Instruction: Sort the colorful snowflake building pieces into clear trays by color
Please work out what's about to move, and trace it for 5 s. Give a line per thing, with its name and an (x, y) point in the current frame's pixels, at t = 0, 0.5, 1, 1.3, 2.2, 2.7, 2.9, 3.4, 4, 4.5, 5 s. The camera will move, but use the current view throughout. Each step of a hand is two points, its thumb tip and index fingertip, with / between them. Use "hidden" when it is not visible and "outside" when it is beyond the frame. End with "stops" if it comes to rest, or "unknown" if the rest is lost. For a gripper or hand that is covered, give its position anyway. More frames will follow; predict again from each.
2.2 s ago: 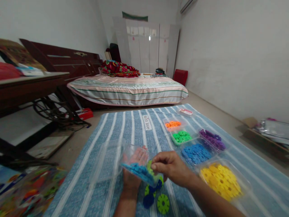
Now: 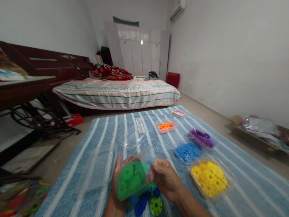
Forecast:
clear plastic tray (green pieces): (133, 177) (164, 135) hidden hidden hidden (167, 134) stops
clear plastic tray (orange pieces): (166, 127) (166, 127) (166, 127) (163, 126) (143, 163) (155, 115) (158, 120) (162, 123) (175, 124) (168, 123) (168, 123)
clear plastic tray (blue pieces): (188, 153) (188, 153) (188, 153) (188, 153) (188, 153) (188, 153) (188, 153) (188, 153) (188, 153) (187, 151) (138, 197)
right hand: (153, 165)/(155, 174) (163, 138)/(166, 146) (157, 132)/(159, 130) (157, 128)/(156, 129) (165, 162)/(164, 165) (162, 121)/(161, 124) (157, 123)/(159, 123) (164, 128)/(163, 127) (179, 123)/(178, 122) (182, 160)/(182, 161) (153, 190)/(161, 199)

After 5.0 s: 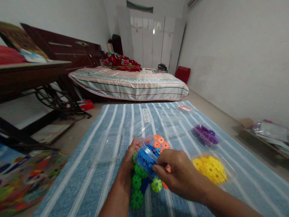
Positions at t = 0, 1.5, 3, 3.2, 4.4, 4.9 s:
clear plastic tray (blue pieces): (149, 157) (189, 140) stops
clear plastic tray (yellow pieces): (211, 169) (213, 167) (151, 158) (156, 151) (207, 162) (207, 162)
right hand: (156, 167)/(162, 175) (186, 152)/(190, 151) (171, 147)/(169, 148) (180, 143)/(178, 146) (179, 145)/(183, 144) (187, 145)/(188, 144)

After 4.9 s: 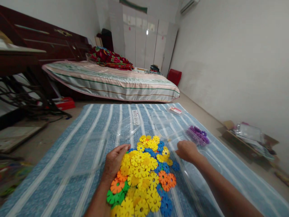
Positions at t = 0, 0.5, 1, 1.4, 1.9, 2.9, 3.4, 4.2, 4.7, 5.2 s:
clear plastic tray (purple pieces): (198, 136) (198, 136) (198, 136) (198, 136) (196, 133) (163, 161) (134, 171) (213, 152) stops
pile of colorful snowflake pieces: (142, 175) (142, 175) (142, 175) (142, 175) (142, 175) (142, 175) (142, 175) (142, 175) (143, 184) (146, 186)
left hand: (128, 147)/(129, 147) (128, 147)/(130, 147) (128, 146)/(130, 147) (129, 146)/(130, 146) (128, 145)/(129, 146) (123, 144)/(129, 147) (113, 143)/(128, 146) (127, 148)/(128, 146) (130, 168)/(121, 156) (141, 159)/(137, 151)
right hand: (178, 150)/(179, 149) (161, 149)/(163, 150) (161, 145)/(161, 146) (156, 153)/(155, 152) (195, 139)/(194, 141) (190, 182)/(189, 182) (156, 176)/(152, 181) (209, 143)/(210, 142) (154, 182)/(158, 158) (145, 177)/(150, 152)

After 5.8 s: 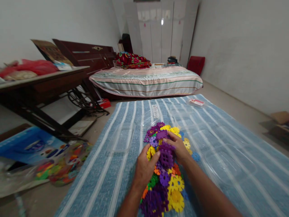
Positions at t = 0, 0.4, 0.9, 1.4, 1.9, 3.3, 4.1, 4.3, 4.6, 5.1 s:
left hand: (159, 152)/(154, 145) (159, 166)/(154, 152) (159, 216)/(151, 174) (153, 167)/(149, 151) (159, 140)/(159, 133) (160, 142)/(160, 135) (167, 146)/(165, 145) (168, 153)/(166, 155) (162, 159)/(160, 164) (141, 202)/(136, 171)
right hand: (163, 140)/(161, 133) (154, 145)/(153, 138) (160, 137)/(164, 131) (156, 154)/(152, 149) (171, 159)/(167, 151) (163, 142)/(159, 136) (191, 202)/(185, 181) (178, 177)/(176, 161) (167, 156)/(166, 145) (156, 140)/(160, 138)

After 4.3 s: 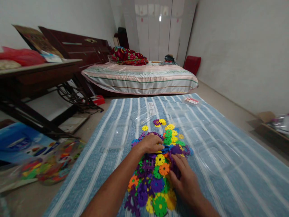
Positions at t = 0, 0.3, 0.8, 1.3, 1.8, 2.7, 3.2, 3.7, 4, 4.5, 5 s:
pile of colorful snowflake pieces: (157, 164) (158, 163) (155, 161) (156, 158) (157, 159) (157, 157) (156, 150) (157, 154) (155, 153) (155, 157) (155, 159)
left hand: (163, 149)/(161, 151) (157, 155)/(155, 159) (136, 196)/(131, 167) (151, 182)/(145, 162) (158, 146)/(157, 135) (153, 203)/(148, 174) (155, 175)/(149, 155) (139, 146)/(140, 140) (139, 160)/(135, 149) (143, 146)/(143, 144) (137, 147)/(136, 144)
right hand: (172, 171)/(171, 156) (162, 152)/(161, 141) (152, 136)/(155, 134) (165, 156)/(165, 148) (165, 185)/(167, 157) (167, 168)/(163, 152) (164, 183)/(158, 162) (161, 147)/(160, 134) (167, 138)/(169, 132) (159, 151)/(162, 146) (163, 159)/(160, 153)

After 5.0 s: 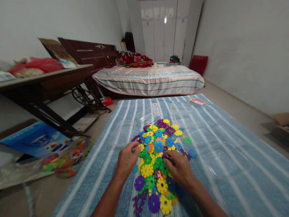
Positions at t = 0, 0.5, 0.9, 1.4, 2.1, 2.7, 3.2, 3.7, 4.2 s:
pile of colorful snowflake pieces: (158, 158) (157, 156) (158, 152) (158, 156) stops
left hand: (141, 146)/(140, 143) (160, 206)/(156, 180) (160, 172)/(159, 157) (151, 167)/(143, 152) (155, 162)/(150, 147) (158, 142)/(159, 135) (145, 143)/(145, 140) (141, 146)/(142, 143) (142, 146)/(143, 144)
right hand: (166, 158)/(163, 153) (163, 159)/(162, 152) (167, 147)/(165, 144) (157, 124)/(161, 123) (155, 158)/(152, 150) (174, 181)/(176, 163) (158, 169)/(157, 152) (162, 171)/(160, 154) (170, 176)/(165, 172)

